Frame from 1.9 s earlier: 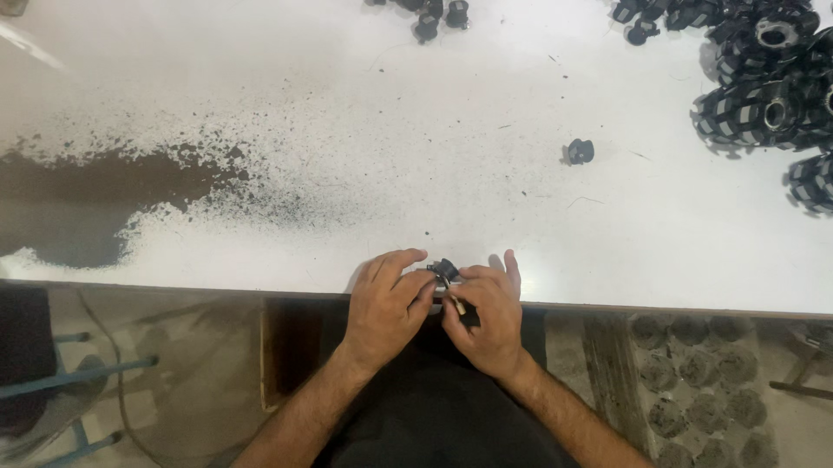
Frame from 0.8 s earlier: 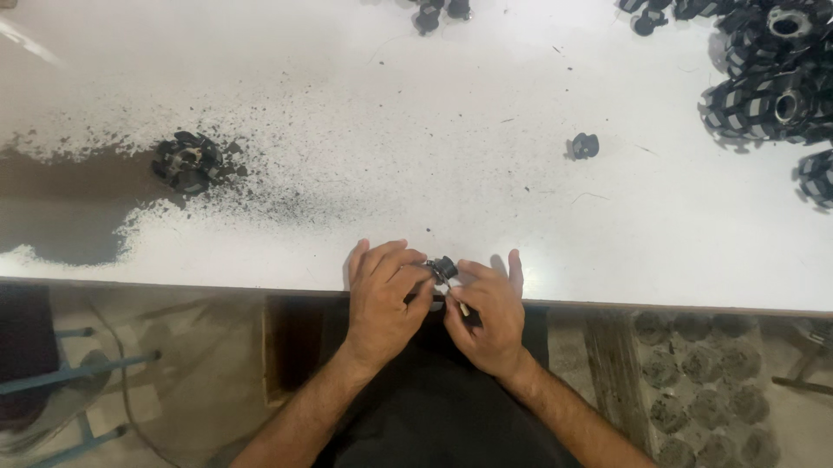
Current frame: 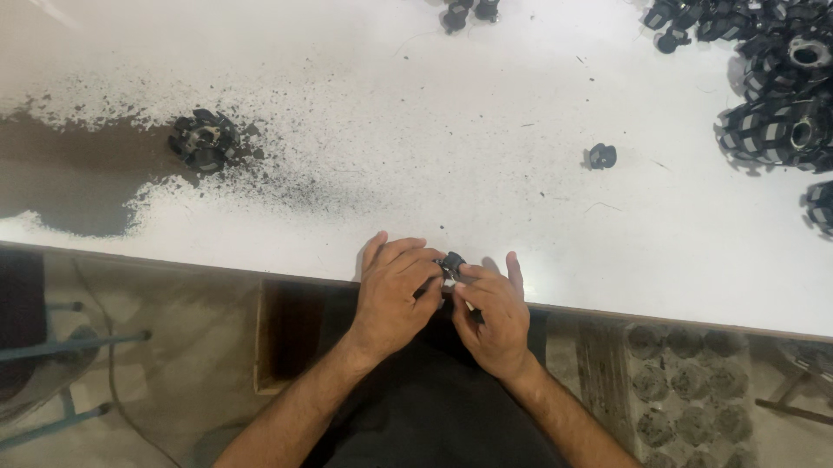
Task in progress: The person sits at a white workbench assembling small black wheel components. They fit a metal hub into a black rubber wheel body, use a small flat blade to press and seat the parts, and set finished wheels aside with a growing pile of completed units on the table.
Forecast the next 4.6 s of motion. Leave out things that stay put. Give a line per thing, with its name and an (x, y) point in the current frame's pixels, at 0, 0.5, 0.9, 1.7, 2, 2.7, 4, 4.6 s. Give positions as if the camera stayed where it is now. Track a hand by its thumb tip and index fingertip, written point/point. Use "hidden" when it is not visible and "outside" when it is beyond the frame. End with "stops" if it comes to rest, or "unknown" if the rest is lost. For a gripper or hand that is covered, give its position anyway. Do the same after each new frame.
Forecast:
small flat blade with taped grip: (462, 296) (496, 241) (467, 245) (471, 249) (471, 248) (468, 251) hidden (597, 111)
small black spool-shaped part: (450, 265) (447, 263) (452, 270) (451, 269) (452, 268) (451, 274) (499, 237) (548, 115)
left hand: (436, 280)/(440, 272) (428, 274)/(431, 235) (426, 270)/(425, 262) (426, 292)/(422, 258) (431, 282)/(434, 273) (430, 275)/(428, 270) (463, 290)/(458, 284) (272, 270)/(272, 266)
right hand: (458, 293)/(460, 287) (476, 283)/(481, 258) (454, 288)/(461, 260) (452, 288)/(465, 261) (451, 288)/(463, 264) (451, 295)/(460, 269) (510, 273)/(507, 258) (586, 120)/(594, 116)

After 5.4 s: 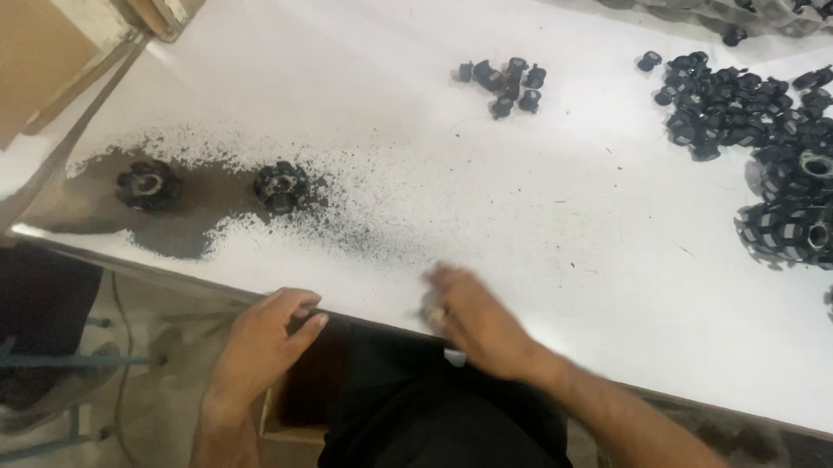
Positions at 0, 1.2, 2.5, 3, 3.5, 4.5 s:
small flat blade with taped grip: (435, 309) (568, 311) (550, 307) (551, 306) (552, 306) (515, 314)
black segmented wheel with metal hub: (281, 187) (322, 216) (475, 307) (475, 307) (475, 307) (489, 321)
left hand: (323, 317)/(316, 298) (344, 248)/(313, 171) unknown
right hand: (442, 311)/(442, 303) (570, 319)/(568, 318) (550, 316)/(567, 307) (551, 319)/(567, 307) (553, 319)/(567, 308) (512, 320)/(524, 312)

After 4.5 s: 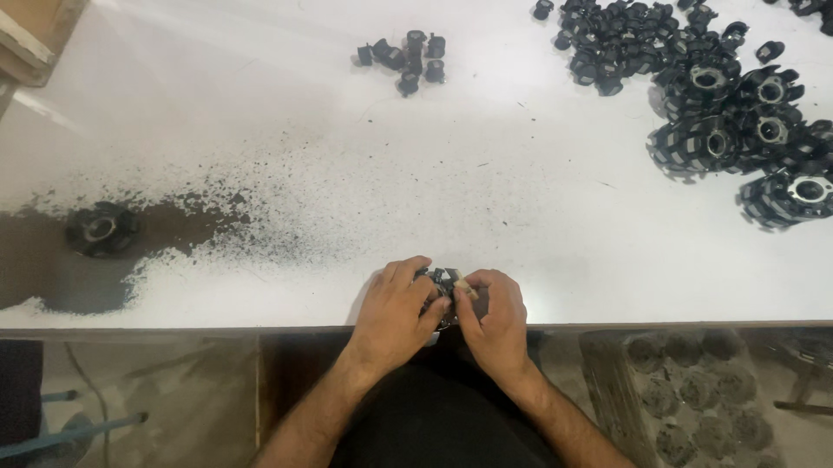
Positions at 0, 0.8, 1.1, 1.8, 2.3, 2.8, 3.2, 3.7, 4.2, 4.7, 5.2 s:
small flat blade with taped grip: (461, 283) (462, 310) (459, 311) (458, 306) (456, 308) (463, 300) (460, 295) (460, 294) (452, 307) (452, 309) (454, 302)
left hand: (445, 306)/(432, 291) (437, 300)/(433, 282) (433, 299)/(431, 288) (437, 296)/(431, 294) (434, 296)/(428, 296) (423, 288)/(419, 272) (422, 288)/(422, 269) (419, 293)/(422, 280) (422, 284)/(420, 275) (413, 296)/(412, 288) (411, 305)/(410, 288)
right hand: (459, 290)/(468, 280) (456, 312)/(463, 299) (452, 311)/(456, 300) (451, 307)/(457, 297) (449, 309)/(453, 298) (454, 300)/(462, 291) (451, 296)/(458, 288) (451, 294)/(457, 283) (442, 307)/(447, 295) (441, 308)/(445, 295) (447, 301)/(449, 289)

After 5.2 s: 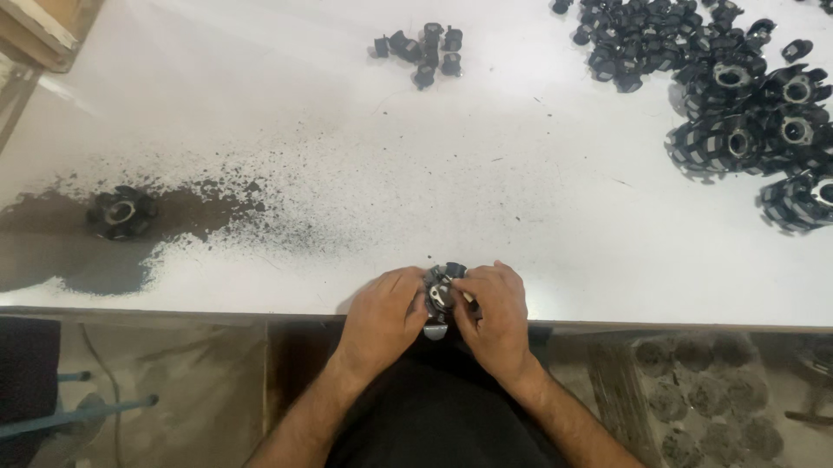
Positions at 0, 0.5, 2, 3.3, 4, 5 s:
small flat blade with taped grip: (465, 295) (566, 249) (483, 297) (465, 299) (465, 299) (468, 291)
black segmented wheel with metal hub: (441, 292) (585, 227) (604, 217) stops
black segmented wheel with metal hub: (121, 213) (121, 213) (446, 293) (439, 287) stops
left hand: (422, 297)/(421, 281) (186, 227)/(104, 206) (448, 300)/(451, 284) (441, 290)/(440, 283) (443, 289)/(437, 289) (426, 278)/(426, 270)
right hand: (457, 294)/(460, 283) (564, 253)/(574, 251) (477, 296)/(484, 285) (457, 299)/(461, 291) (459, 301)/(464, 293) (460, 291)/(465, 285)

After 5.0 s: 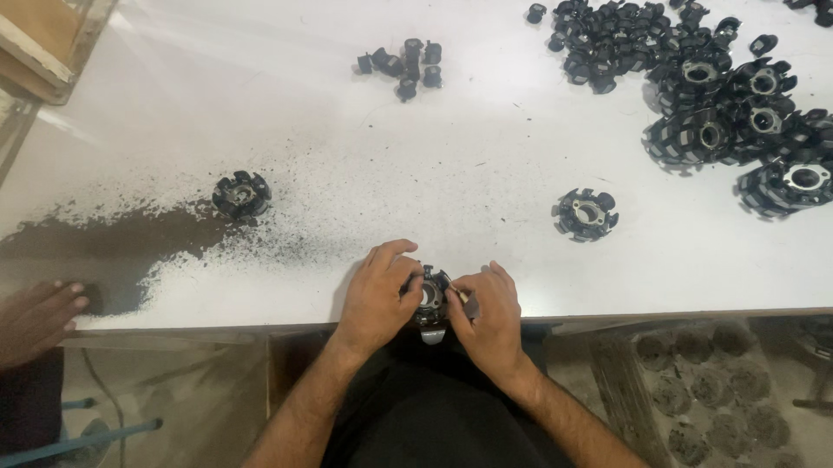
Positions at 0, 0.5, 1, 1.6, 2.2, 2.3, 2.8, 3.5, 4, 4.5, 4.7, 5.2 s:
small flat blade with taped grip: (458, 292) (452, 301) (452, 304) (448, 306) (460, 297) (482, 285) (541, 229) stops
black segmented wheel with metal hub: (428, 295) (431, 300) (429, 299) (427, 300) (440, 294) (455, 289) (467, 288) (467, 298) (467, 300) (507, 283) (594, 226) (623, 200)
left hand: (417, 282)/(416, 274) (421, 282)/(419, 272) (412, 290)/(412, 278) (410, 298)/(408, 289) (385, 309)/(382, 306) (337, 312)/(334, 306) (239, 317)/(222, 299) (562, 215)/(554, 198) (566, 204)/(559, 206) (432, 177)/(429, 177) (294, 253)/(296, 247) (246, 257)/(205, 236)
right hand: (451, 293)/(455, 287) (445, 301)/(448, 292) (442, 304)/(446, 293) (438, 305)/(442, 295) (452, 294)/(456, 285) (480, 285)/(484, 277) (478, 303)/(496, 275) (445, 324)/(462, 292) (439, 327)/(458, 293) (477, 309)/(503, 285) (560, 250)/(592, 236) (539, 234)/(560, 221)

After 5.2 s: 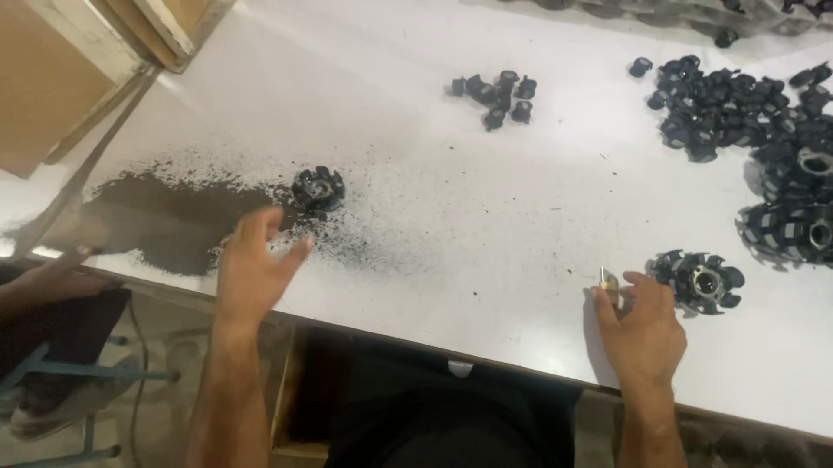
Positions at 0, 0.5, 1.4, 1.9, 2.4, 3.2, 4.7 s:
small flat blade with taped grip: (608, 285) (604, 289) (585, 296) (556, 320) (501, 342) (503, 336) (510, 343)
black segmented wheel with metal hub: (318, 190) (363, 239) (478, 326) stops
left hand: (309, 248)/(277, 219) (363, 270)/(329, 186) (480, 341)/(489, 320) (480, 332)/(474, 320) stops
right hand: (601, 293)/(627, 284) (594, 305)/(615, 298) (580, 307)/(596, 305) (554, 329)/(565, 323) (495, 345)/(504, 335) (496, 339)/(502, 331) (500, 343)/(512, 332)

